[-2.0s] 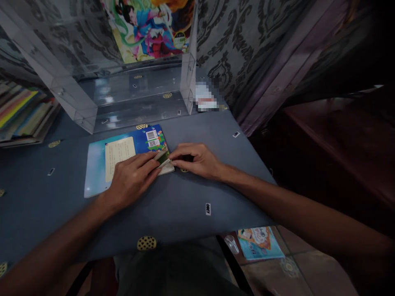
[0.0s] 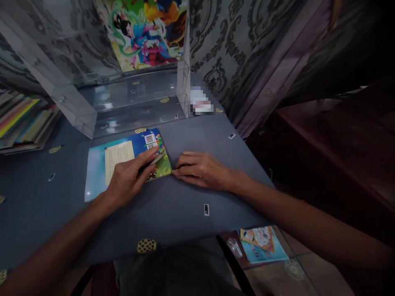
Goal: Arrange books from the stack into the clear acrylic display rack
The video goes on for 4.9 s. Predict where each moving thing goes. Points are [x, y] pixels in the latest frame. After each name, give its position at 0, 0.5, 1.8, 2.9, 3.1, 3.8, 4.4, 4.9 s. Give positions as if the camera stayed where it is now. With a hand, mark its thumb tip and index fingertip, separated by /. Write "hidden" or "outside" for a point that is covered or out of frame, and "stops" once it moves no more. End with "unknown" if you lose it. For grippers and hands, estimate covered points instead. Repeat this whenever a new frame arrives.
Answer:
left hand: [154, 166]/[161, 150] [160, 175]/[167, 167] [157, 178]/[168, 171] [160, 162]/[163, 151] [159, 147]/[160, 136] [158, 177]/[169, 166] [87, 164]/[96, 151] [69, 208]/[90, 195]
right hand: [176, 177]/[173, 177] [176, 177]/[173, 177] [176, 178]/[173, 179] [170, 184]/[160, 185] [170, 185]/[163, 185] [170, 186]/[166, 187] [169, 186]/[163, 188] [169, 186]/[162, 189]

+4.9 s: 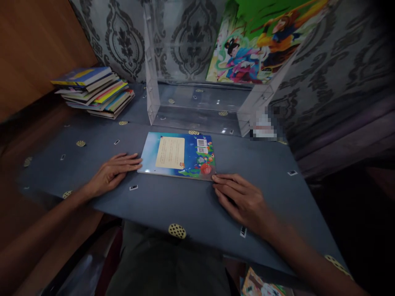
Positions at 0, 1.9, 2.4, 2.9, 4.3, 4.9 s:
blue carp picture book: [177, 155] [170, 169] [165, 176] [174, 165] [198, 134] [200, 138]
left hand: [129, 169]/[143, 166] [156, 141]/[160, 143] unknown
right hand: [216, 191]/[207, 190] [220, 190]/[213, 179] [221, 191]/[213, 180] [211, 198]/[212, 175] [222, 169]/[219, 169] [222, 170]/[218, 163]

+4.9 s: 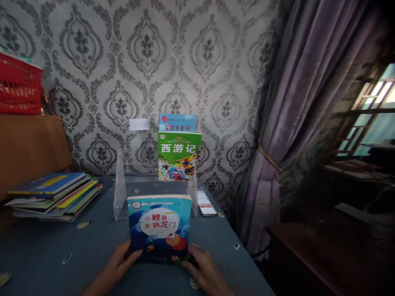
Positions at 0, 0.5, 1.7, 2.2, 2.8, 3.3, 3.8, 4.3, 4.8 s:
blue carp picture book: [160, 229] [160, 223] [176, 142] [176, 146] [176, 146] [174, 143] [175, 151] [174, 156] [175, 156]
left hand: [141, 250]/[147, 243] [144, 244]/[145, 240] [160, 156]/[157, 158] [161, 157]/[157, 160] [161, 159]/[156, 162] [163, 159]/[160, 160] [160, 161]/[158, 159] [158, 161]/[155, 160] [160, 162]/[157, 162]
right hand: [185, 263]/[180, 254] [183, 259]/[183, 260] [189, 164]/[186, 159] [188, 164]/[185, 160] [189, 165]/[187, 162] [192, 165]/[190, 164] [193, 163]/[190, 158] [193, 159]/[192, 153] [195, 163]/[192, 154]

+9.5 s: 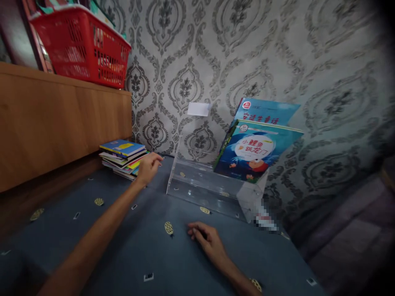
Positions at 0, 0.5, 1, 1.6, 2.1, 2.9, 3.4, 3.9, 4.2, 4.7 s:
blue book with yellow heart: [123, 147] [123, 147] [125, 151] [126, 152] [127, 148] [110, 149] [118, 162] [129, 161] [158, 206] [196, 249]
left hand: [156, 162]/[162, 163] [134, 155]/[130, 150] [131, 162]/[129, 161] [127, 157]/[126, 153] [123, 152]/[127, 148] [98, 150]/[96, 150] [100, 164]/[97, 162] [117, 158]/[113, 154] [145, 183]/[139, 180] [180, 208]/[179, 205]
right hand: [191, 227]/[186, 227] [192, 227]/[185, 227] [192, 228]/[183, 227] [192, 230]/[183, 227] [191, 230]/[183, 227] [191, 230]/[182, 228] [190, 232]/[182, 231] [191, 232]/[182, 231] [195, 226]/[187, 214] [213, 235]/[210, 219]

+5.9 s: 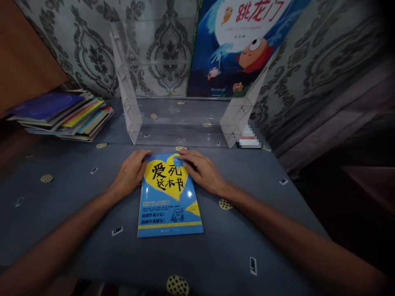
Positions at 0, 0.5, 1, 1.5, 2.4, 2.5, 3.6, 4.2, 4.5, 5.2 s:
blue book with yellow heart: [169, 192] [169, 193] [168, 193] [170, 193] [165, 197] [166, 197] [161, 192] [158, 204] [158, 206] [157, 208]
left hand: [147, 160]/[153, 154] [152, 161]/[162, 156] [168, 157]/[183, 151] [171, 199]/[196, 191] [139, 187]/[147, 176] [139, 187]/[148, 176] [147, 182]/[156, 167] [196, 207]/[183, 191] [194, 202]/[183, 195] [184, 210]/[180, 197]
right hand: [183, 163]/[174, 160] [186, 161]/[176, 158] [188, 159]/[177, 151] [188, 158]/[178, 151] [152, 249]/[140, 221] [149, 264]/[137, 229] [199, 153]/[191, 153] [209, 162]/[197, 167] [211, 162]/[199, 167] [207, 174]/[198, 178]

